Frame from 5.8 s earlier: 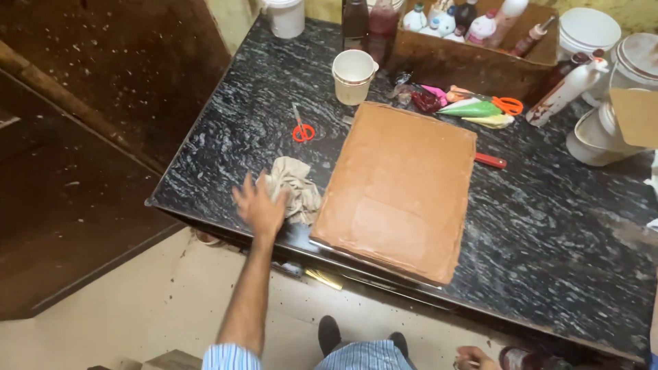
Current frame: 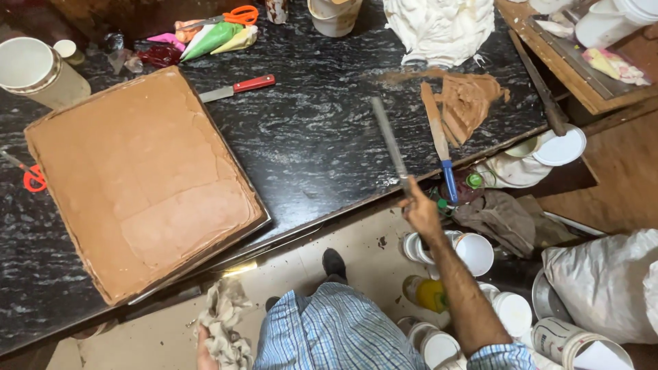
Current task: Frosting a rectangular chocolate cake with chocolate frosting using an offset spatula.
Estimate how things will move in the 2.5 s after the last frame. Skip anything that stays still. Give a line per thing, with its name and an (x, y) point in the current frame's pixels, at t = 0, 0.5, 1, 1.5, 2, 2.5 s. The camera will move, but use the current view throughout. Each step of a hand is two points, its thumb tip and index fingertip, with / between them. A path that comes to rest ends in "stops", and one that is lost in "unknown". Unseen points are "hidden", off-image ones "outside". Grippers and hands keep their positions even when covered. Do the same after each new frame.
crumpled beige cloth: hidden (300, 267) (337, 232) (252, 253) (290, 237) (317, 248)
long steel palette knife: (394, 150) (335, 208) (355, 283) (372, 269) (325, 286) (324, 272)
right hand: (408, 202)/(407, 176) (356, 252)/(362, 227) (384, 322)/(376, 293) (424, 331)/(407, 314) (359, 327)/(363, 323) (343, 314)/(346, 317)

